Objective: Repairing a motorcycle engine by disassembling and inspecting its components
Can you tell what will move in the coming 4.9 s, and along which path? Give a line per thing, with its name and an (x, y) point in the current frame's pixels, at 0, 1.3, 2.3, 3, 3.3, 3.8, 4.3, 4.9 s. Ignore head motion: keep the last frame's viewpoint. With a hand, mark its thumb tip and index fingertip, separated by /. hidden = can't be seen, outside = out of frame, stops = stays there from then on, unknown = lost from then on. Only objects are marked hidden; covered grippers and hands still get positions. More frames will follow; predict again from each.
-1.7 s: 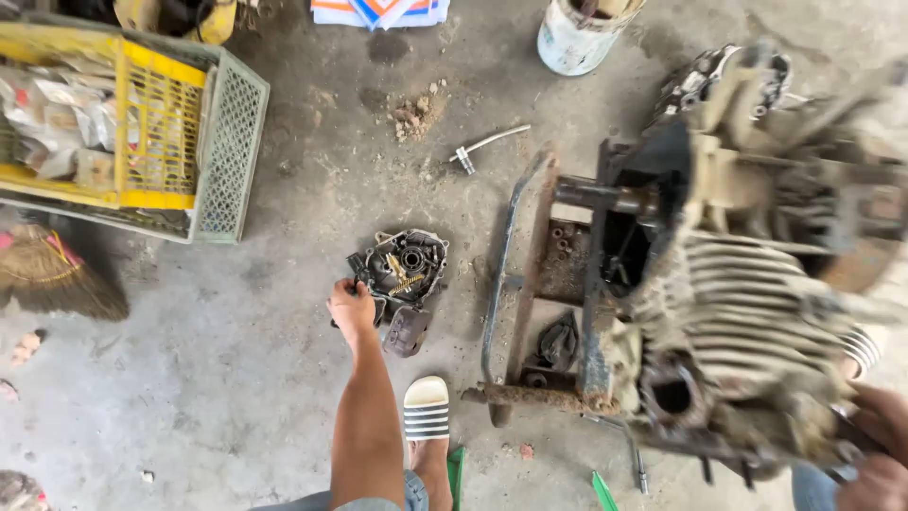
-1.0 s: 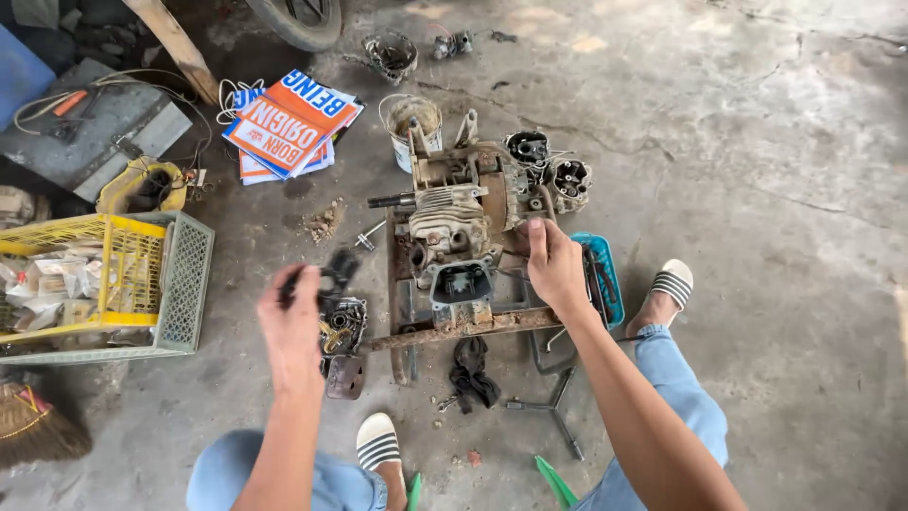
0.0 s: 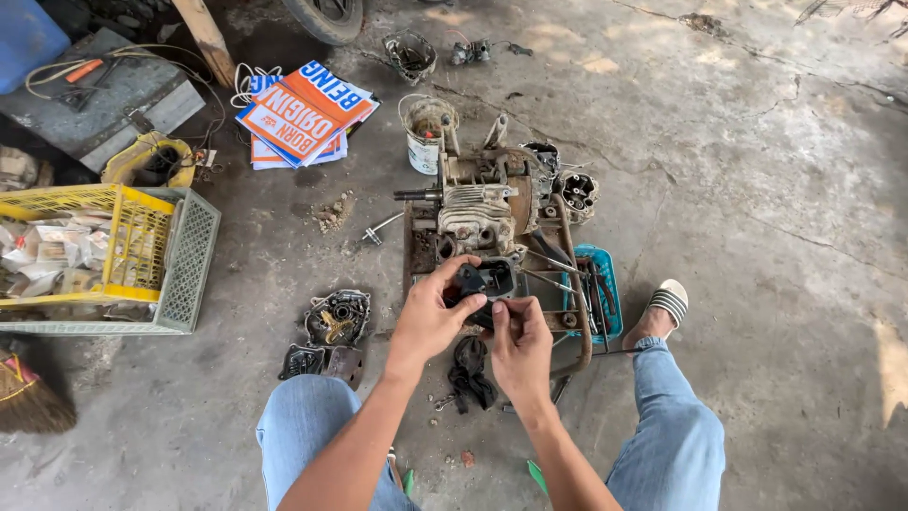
black plastic carburetor spacer: (480, 281) (531, 322) (568, 300) (587, 286) (583, 285) stops
left hand: (487, 307)/(482, 263) (522, 316)/(530, 288) (555, 309)/(555, 278) (489, 250)/(464, 211) (474, 278)/(470, 238) (473, 279)/(468, 243) stops
right hand: (505, 304)/(500, 307) (533, 337)/(536, 282) (576, 309)/(590, 301) (568, 318)/(587, 273) (567, 310)/(574, 271) (566, 316)/(577, 271) (560, 313)/(572, 272) (555, 313)/(574, 277)

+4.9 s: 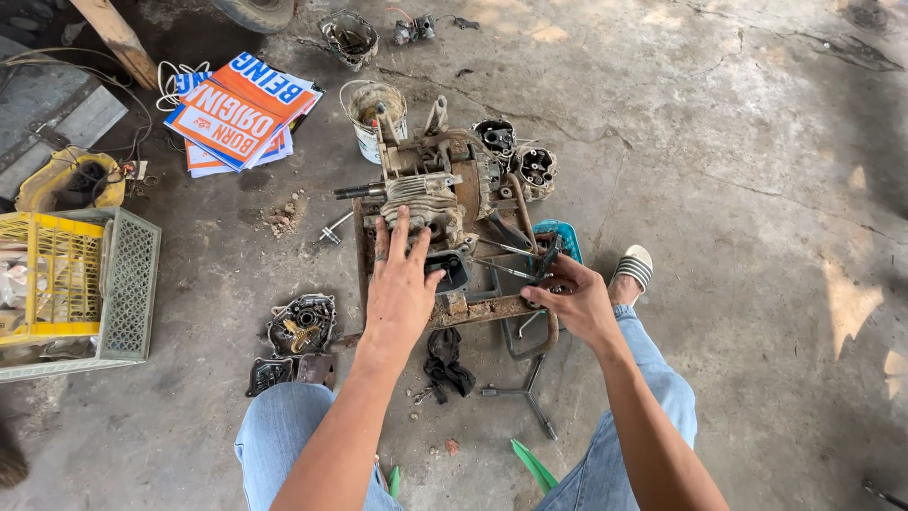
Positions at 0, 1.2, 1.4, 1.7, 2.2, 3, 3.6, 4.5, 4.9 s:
left hand: (440, 272)/(427, 234) (442, 275)/(426, 237) (443, 276)/(427, 237) (444, 276)/(427, 237) (446, 277)/(432, 239) (448, 280)/(434, 240) (460, 279)/(442, 244) stops
right hand: (527, 295)/(543, 254) (519, 295)/(542, 261) (525, 296)/(551, 261) (540, 297)/(556, 262) (537, 296)/(549, 260) (540, 298)/(548, 263) stops

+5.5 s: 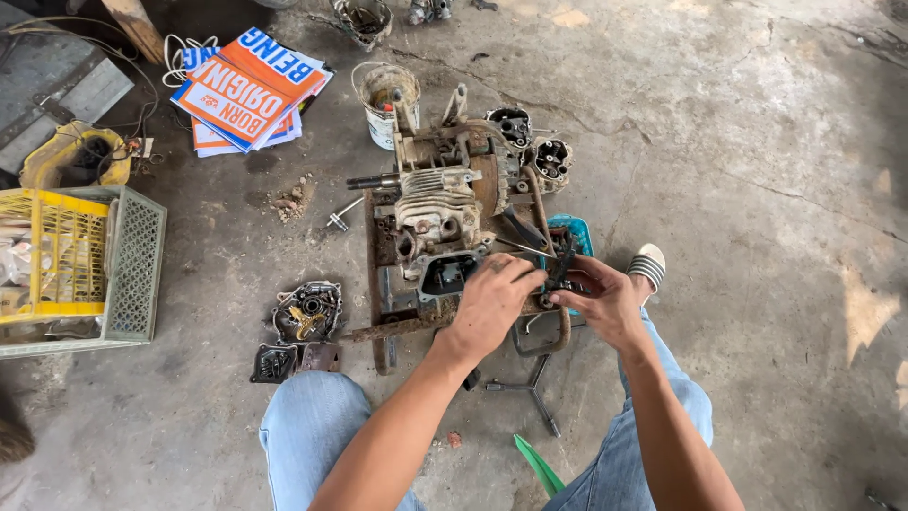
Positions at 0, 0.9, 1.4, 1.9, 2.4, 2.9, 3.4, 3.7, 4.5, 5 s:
black plastic carburetor spacer: (559, 265) (539, 267) (514, 254) (510, 256) (514, 248) (517, 243) (546, 262) (554, 263) (610, 281) (566, 292)
left hand: (536, 289)/(550, 278) (533, 281)/(543, 273) (461, 246)/(452, 220) (455, 254)/(438, 224) (459, 258)/(441, 227) (461, 264)/(445, 236) (464, 267)/(448, 238) (463, 267)/(447, 239) (446, 269)/(445, 249) (562, 308)/(556, 295)
right hand: (551, 300)/(562, 261) (526, 300)/(537, 259) (500, 284)/(516, 246) (494, 292)/(511, 241) (502, 272)/(506, 241) (506, 278)/(509, 241) (538, 291)/(542, 248) (543, 296)/(548, 255) (594, 305)/(605, 263) (566, 314)/(576, 262)

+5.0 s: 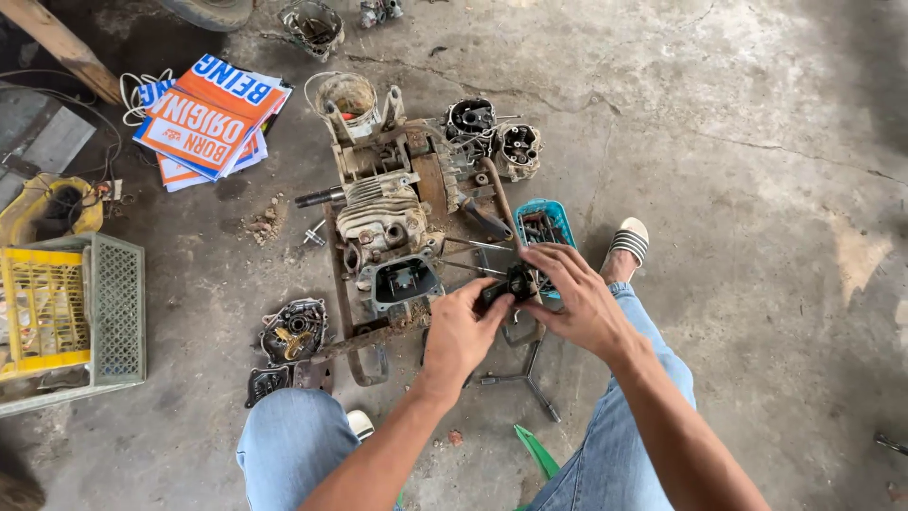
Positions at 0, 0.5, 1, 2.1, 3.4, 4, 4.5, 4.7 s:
black plastic carburetor spacer: (514, 285) (529, 298) (533, 303) (547, 284) (531, 260) (530, 255) stops
left hand: (511, 302)/(506, 289) (510, 313)/(515, 310) (507, 308)/(517, 310) (399, 264)/(385, 232) (411, 269)/(402, 237) (416, 270)/(406, 238) (414, 268)/(412, 243) (413, 267)/(412, 249)
right hand: (518, 307)/(517, 255) (565, 295)/(537, 260) (557, 345)/(547, 261) (575, 305)/(558, 249) (532, 286)/(538, 233) (537, 278)/(542, 231) (531, 275)/(536, 228) (525, 276)/(531, 231)

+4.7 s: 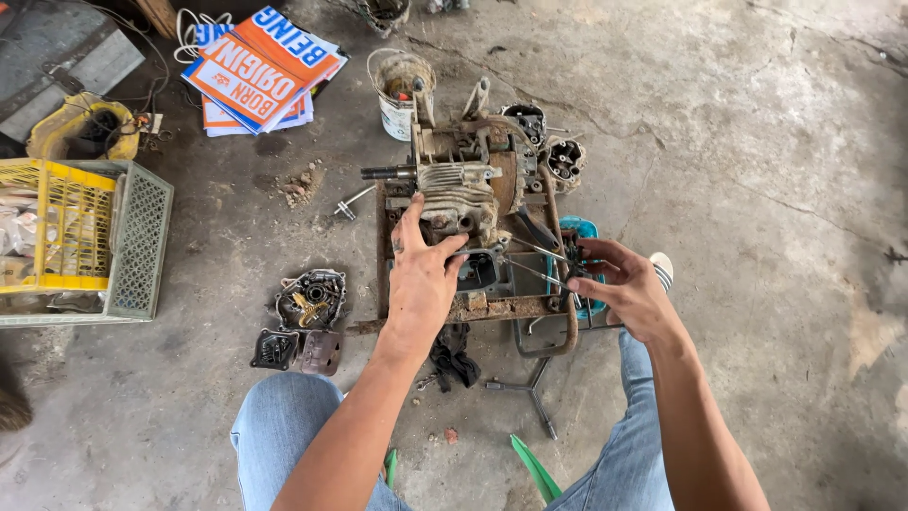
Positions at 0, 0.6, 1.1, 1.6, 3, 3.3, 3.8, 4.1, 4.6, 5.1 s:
black plastic carburetor spacer: (573, 263) (577, 265) (580, 268) (580, 269) (590, 271) (591, 274) (591, 274) (592, 269) (571, 260) (523, 246)
left hand: (462, 254)/(464, 236) (464, 253)/(467, 237) (463, 252)/(465, 233) (460, 258)/(464, 240) (552, 291)/(574, 250) (562, 281)/(577, 248) (557, 276)/(578, 248) (569, 298)/(582, 277) (556, 292)/(567, 280) (499, 271)/(490, 206)
right hand: (570, 285)/(581, 241) (576, 287)/(591, 246) (580, 284)/(590, 245) (588, 284)/(594, 244) (594, 295)/(605, 253) (593, 296)/(604, 253) (593, 286)/(598, 249) (586, 287)/(598, 246) (568, 278)/(575, 241) (520, 270)/(534, 222)

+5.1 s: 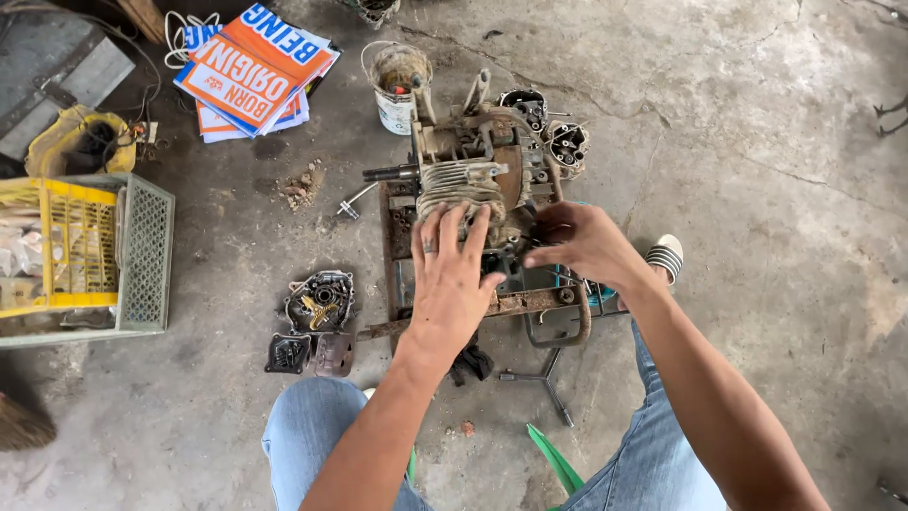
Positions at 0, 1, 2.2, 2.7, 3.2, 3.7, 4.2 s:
black plastic carburetor spacer: (528, 241) (500, 249) (509, 253) (511, 250) (504, 247) stops
left hand: (504, 268)/(491, 203) (514, 256)/(521, 202) (453, 270)/(445, 251) (453, 270)/(448, 250) (451, 267)/(446, 246) (445, 262)/(440, 242) (442, 262)/(435, 241)
right hand: (525, 266)/(538, 215) (491, 284)/(507, 237) (490, 272)/(511, 235) (495, 270)/(513, 231) (488, 269)/(511, 226) (482, 269)/(508, 226) (485, 273)/(507, 216)

